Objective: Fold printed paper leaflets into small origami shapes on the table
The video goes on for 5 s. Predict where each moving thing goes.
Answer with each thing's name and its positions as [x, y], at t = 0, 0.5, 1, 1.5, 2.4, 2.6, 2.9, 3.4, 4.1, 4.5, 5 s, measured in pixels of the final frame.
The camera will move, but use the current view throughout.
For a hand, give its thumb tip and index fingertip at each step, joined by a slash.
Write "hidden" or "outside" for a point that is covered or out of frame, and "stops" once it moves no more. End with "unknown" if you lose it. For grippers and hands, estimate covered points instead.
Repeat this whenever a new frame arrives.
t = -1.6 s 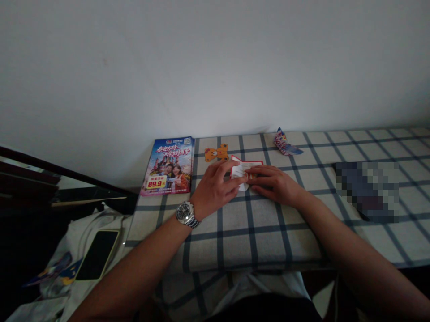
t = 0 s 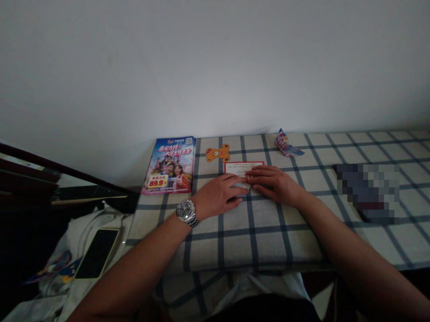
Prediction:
right hand: [256, 188]/[246, 183] [255, 189]/[246, 183] [255, 188]/[246, 183] [255, 188]/[246, 184] [254, 189]/[246, 184] [254, 188]/[246, 184] [254, 187]/[248, 184] [251, 187]/[248, 185] [251, 187]/[251, 186] [252, 187]/[251, 186] [259, 172]/[259, 173]

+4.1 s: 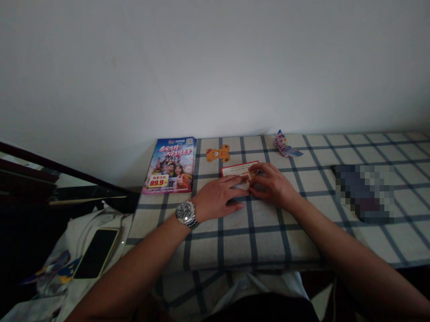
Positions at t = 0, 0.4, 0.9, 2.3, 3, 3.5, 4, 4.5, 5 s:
right hand: [251, 187]/[251, 186] [252, 187]/[250, 186] [259, 172]/[258, 173] [264, 166]/[265, 168] [254, 181]/[253, 180] [256, 178]/[254, 178] [264, 167]/[264, 170] [253, 181]/[248, 180] [253, 184]/[246, 181]

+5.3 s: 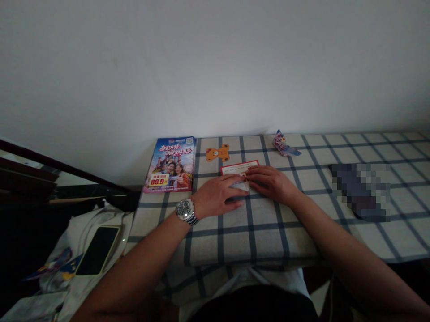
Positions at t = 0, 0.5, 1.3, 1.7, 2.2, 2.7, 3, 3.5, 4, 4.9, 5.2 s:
left hand: [242, 203]/[249, 194] [241, 204]/[249, 194] [235, 193]/[239, 191] [237, 187]/[239, 180] [236, 182]/[238, 177] [235, 181]/[237, 177] [235, 180]/[237, 177] [235, 180]/[237, 177] [235, 179]/[236, 175] [240, 190]/[244, 181] [240, 190]/[244, 182]
right hand: [252, 185]/[244, 182] [251, 186]/[245, 181] [251, 188]/[244, 182] [249, 192]/[240, 184] [248, 200]/[240, 195] [249, 203]/[239, 196] [249, 203]/[240, 197] [249, 204]/[240, 197] [248, 203]/[238, 194] [251, 196]/[243, 190] [251, 190]/[242, 181]

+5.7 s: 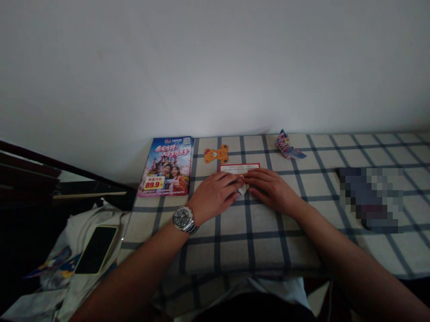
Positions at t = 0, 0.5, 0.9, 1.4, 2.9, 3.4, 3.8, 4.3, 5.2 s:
left hand: [239, 194]/[244, 185] [240, 197]/[246, 185] [240, 198]/[245, 184] [241, 199]/[247, 182] [240, 197]/[245, 183] [240, 197]/[244, 184] [239, 198]/[243, 185] [238, 203]/[243, 193] [236, 203]/[245, 195]

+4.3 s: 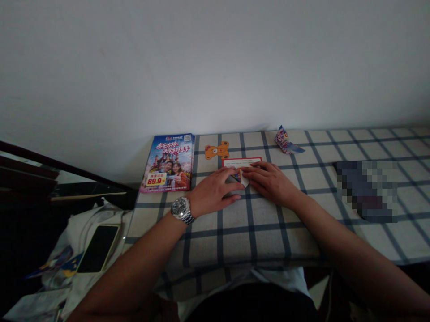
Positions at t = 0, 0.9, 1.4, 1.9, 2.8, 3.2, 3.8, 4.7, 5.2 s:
left hand: [239, 197]/[244, 188] [237, 197]/[245, 189] [237, 198]/[244, 189] [237, 199]/[245, 190] [237, 195]/[243, 185] [236, 192]/[242, 186] [235, 188]/[241, 185] [232, 184]/[239, 181] [228, 181]/[235, 178]

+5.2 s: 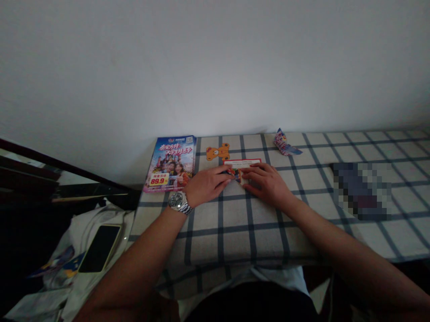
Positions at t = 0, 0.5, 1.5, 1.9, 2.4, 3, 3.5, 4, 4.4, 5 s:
left hand: [229, 182]/[235, 178] [225, 174]/[230, 171] [223, 174]/[226, 174] [225, 171]/[228, 168] [237, 191]/[245, 182] [241, 194]/[247, 183] [242, 198]/[247, 188] stops
right hand: [245, 186]/[242, 180] [245, 186]/[242, 180] [245, 186]/[242, 180] [245, 186]/[242, 180] [245, 186]/[243, 175] [251, 182]/[250, 181] [251, 180]/[250, 180] [256, 173]/[255, 173] [260, 165]/[261, 168] [258, 171]/[258, 170]

